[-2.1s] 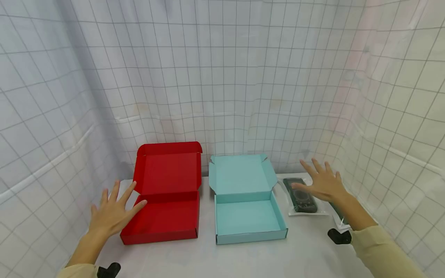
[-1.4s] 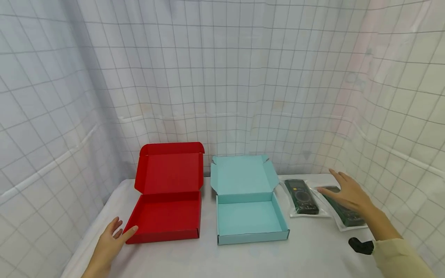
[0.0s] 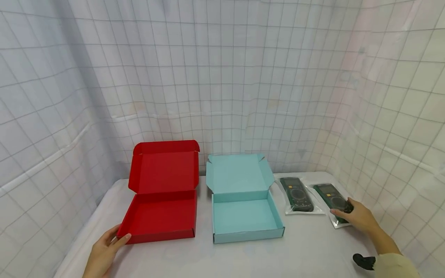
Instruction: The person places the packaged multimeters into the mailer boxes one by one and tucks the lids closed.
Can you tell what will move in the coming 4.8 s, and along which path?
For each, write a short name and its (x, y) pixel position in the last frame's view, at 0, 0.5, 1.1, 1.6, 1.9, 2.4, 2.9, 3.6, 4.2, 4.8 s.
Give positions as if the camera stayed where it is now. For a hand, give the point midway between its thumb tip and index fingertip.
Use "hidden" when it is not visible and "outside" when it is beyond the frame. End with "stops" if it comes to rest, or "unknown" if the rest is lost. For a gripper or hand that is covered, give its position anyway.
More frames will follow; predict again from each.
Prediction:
green multimeter in clear plastic bag: (334, 202) (335, 200) (336, 195) (322, 186) (310, 179) (295, 176) (277, 177) (252, 185) (231, 190) (218, 195)
right hand: (334, 204) (334, 208) (338, 202) (324, 192) (312, 186) (297, 181) (281, 182) (256, 186) (236, 191) (223, 196)

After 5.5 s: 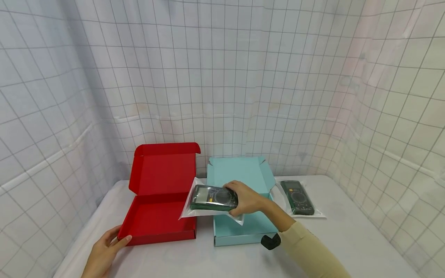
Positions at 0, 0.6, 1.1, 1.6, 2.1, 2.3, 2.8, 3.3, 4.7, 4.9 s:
green multimeter in clear plastic bag: (213, 198) (199, 200) (188, 201) (177, 203) (170, 208) (168, 209) (159, 212) (155, 215) (162, 219) (163, 219)
right hand: (218, 199) (205, 200) (193, 200) (183, 201) (176, 205) (174, 206) (167, 208) (162, 211) (169, 206) (174, 198)

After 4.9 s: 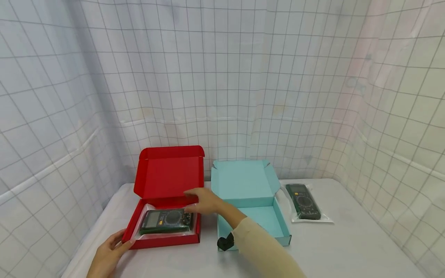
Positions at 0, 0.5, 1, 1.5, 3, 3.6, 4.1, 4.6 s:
red mailer box: (168, 200) (168, 200) (168, 200) (168, 200) (166, 200) (163, 203) (163, 207) (162, 211)
left hand: (125, 231) (118, 207) (120, 187) (129, 181) (132, 191) (128, 194) (128, 196) (127, 198)
right hand: (178, 201) (194, 177) (197, 173) (194, 173) (189, 182) (190, 186) (189, 190) (190, 195)

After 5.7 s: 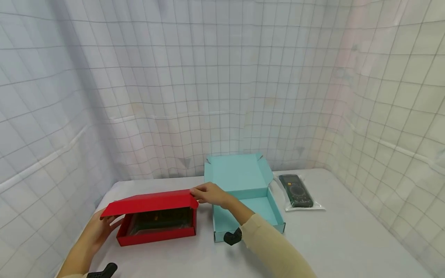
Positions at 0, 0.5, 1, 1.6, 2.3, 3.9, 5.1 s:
left hand: (114, 203) (111, 207) (114, 208) (114, 211) (117, 217) unknown
right hand: (183, 191) (183, 194) (184, 196) (184, 200) (181, 208) (176, 220) (177, 221)

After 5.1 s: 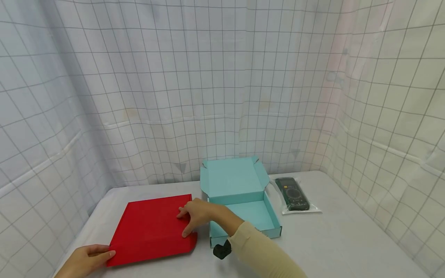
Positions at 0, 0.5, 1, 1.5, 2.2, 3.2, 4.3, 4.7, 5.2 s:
left hand: (107, 251) (107, 250) (109, 242) (127, 232) (144, 238) stops
right hand: (172, 226) (173, 226) (175, 224) (183, 226) (181, 244) (181, 240) (179, 246) (181, 244) (172, 240)

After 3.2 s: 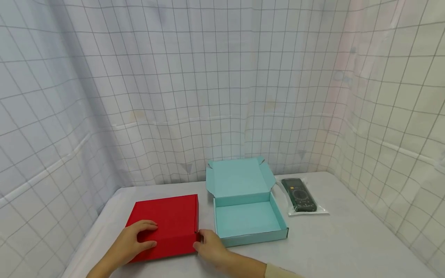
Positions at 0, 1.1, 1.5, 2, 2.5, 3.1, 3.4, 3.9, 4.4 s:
left hand: (152, 235) (151, 235) (152, 235) (152, 235) (140, 235) (128, 238) stops
right hand: (187, 239) (185, 245) (187, 243) (178, 240) (181, 234) stops

